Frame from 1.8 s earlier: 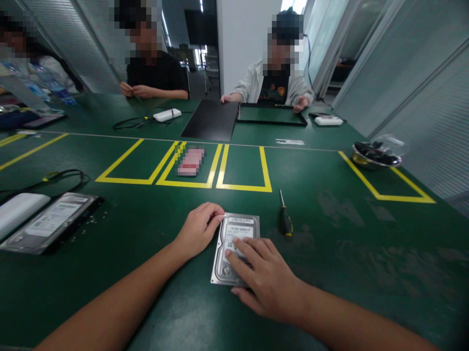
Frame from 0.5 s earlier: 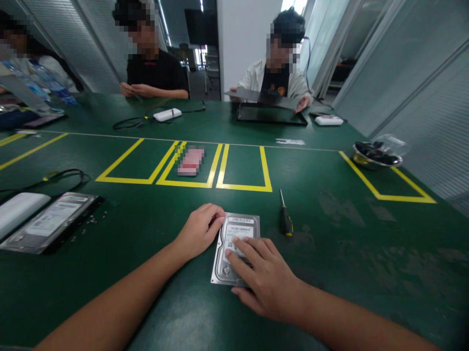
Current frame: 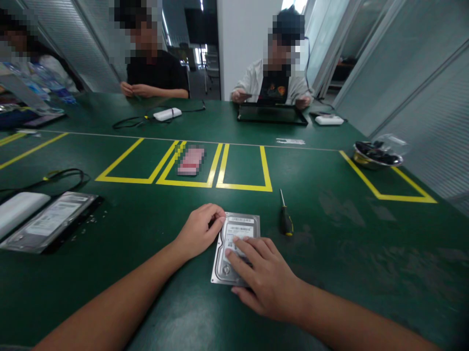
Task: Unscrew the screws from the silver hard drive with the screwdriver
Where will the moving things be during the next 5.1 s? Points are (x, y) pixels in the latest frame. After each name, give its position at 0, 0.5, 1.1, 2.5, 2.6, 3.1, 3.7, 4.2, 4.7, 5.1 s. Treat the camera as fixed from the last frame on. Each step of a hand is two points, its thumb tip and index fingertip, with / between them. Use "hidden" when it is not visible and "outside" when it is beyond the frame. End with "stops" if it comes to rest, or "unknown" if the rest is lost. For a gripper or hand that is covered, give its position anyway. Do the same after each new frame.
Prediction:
left hand: (224, 218)/(224, 221) (223, 218)/(224, 221) (223, 218)/(224, 221) (223, 218)/(224, 221) (223, 218)/(224, 221) (224, 218)/(224, 221) (224, 218)/(224, 221) (223, 217)/(225, 219) (223, 212)/(225, 214) (223, 209)/(224, 209)

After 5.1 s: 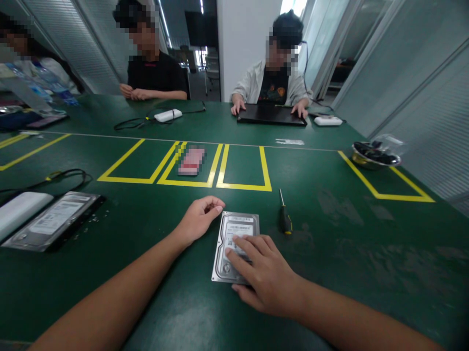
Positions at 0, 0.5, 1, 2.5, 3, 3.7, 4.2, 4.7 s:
black and yellow screwdriver: (285, 217) (285, 217) (285, 217) (286, 218) (286, 218) (282, 212) (282, 209) (277, 210)
left hand: (223, 207)/(224, 208) (224, 211)/(226, 212) (224, 212)/(224, 213) (223, 213)/(226, 214) (218, 221)/(226, 215) stops
right hand: (236, 288)/(226, 254) (236, 288)/(226, 254) (237, 289)/(227, 255) (275, 225)/(274, 221) (280, 220)/(281, 217) (277, 221)/(275, 221) (274, 222)/(269, 219) (261, 228)/(265, 224)

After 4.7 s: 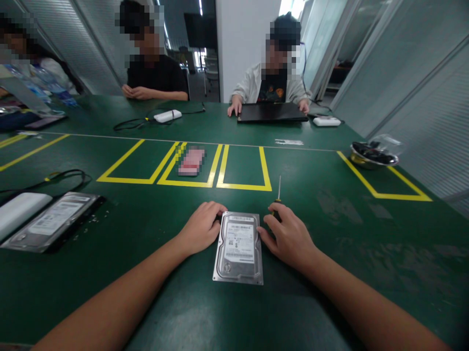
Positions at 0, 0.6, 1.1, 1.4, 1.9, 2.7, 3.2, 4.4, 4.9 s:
black and yellow screwdriver: (278, 210) (274, 213) (272, 215) (270, 218) (257, 228) (257, 227) (273, 228) (244, 187) (242, 188)
left hand: (216, 222)/(227, 217) (216, 222)/(227, 217) (216, 222)/(227, 217) (216, 222)/(227, 217) (216, 222)/(227, 217) (217, 220)/(228, 215) (215, 220)/(227, 214) (224, 213)/(225, 212) (222, 212)/(223, 211)
right hand: (262, 227)/(265, 224) (256, 235)/(262, 231) (254, 236)/(262, 233) (252, 245)/(261, 238) (241, 284)/(250, 253) (244, 274)/(251, 252) (268, 235)/(260, 220) (241, 184)/(242, 176) (239, 184)/(239, 178)

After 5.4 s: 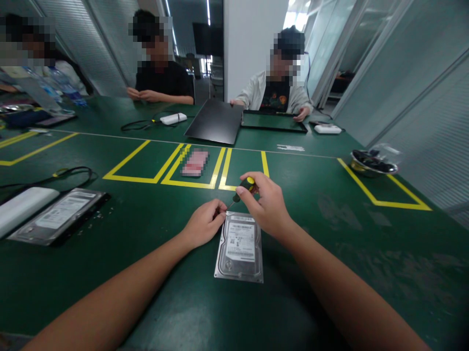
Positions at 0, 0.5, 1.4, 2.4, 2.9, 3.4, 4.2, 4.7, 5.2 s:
black and yellow screwdriver: (243, 190) (243, 190) (239, 192) (231, 187) stops
right hand: (239, 188)/(240, 182) (240, 189)/(240, 182) (235, 193)/(233, 180) (224, 188)/(224, 181) (232, 191)/(229, 184) (228, 193)/(221, 181) (229, 193)/(224, 182) (230, 191)/(222, 177) (231, 190)/(224, 175)

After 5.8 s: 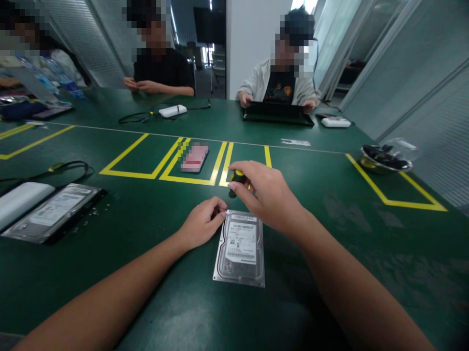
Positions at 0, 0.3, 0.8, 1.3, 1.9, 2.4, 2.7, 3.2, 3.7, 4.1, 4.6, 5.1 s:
black and yellow screwdriver: (235, 184) (234, 184) (234, 185) (234, 185) (233, 187) (228, 188) stops
right hand: (232, 185)/(228, 172) (231, 185)/(226, 173) (232, 186)/(227, 173) (233, 187)/(226, 174) (230, 184)/(223, 171) (235, 185)/(218, 175) (234, 187)/(212, 174) (232, 189)/(215, 178) (230, 185)/(220, 176) stops

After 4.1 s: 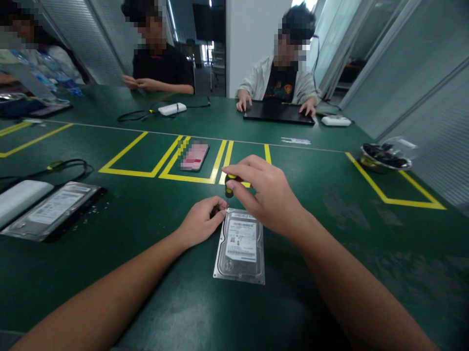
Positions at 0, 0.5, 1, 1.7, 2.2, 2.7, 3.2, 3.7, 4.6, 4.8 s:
right hand: (232, 183)/(222, 174) (239, 183)/(225, 171) (237, 181)/(224, 172) (234, 184)/(226, 177) (232, 189)/(223, 180) (233, 190)/(224, 180) (233, 189)/(225, 181) (232, 189)/(227, 187) (230, 194)/(226, 190) (228, 193)/(224, 190)

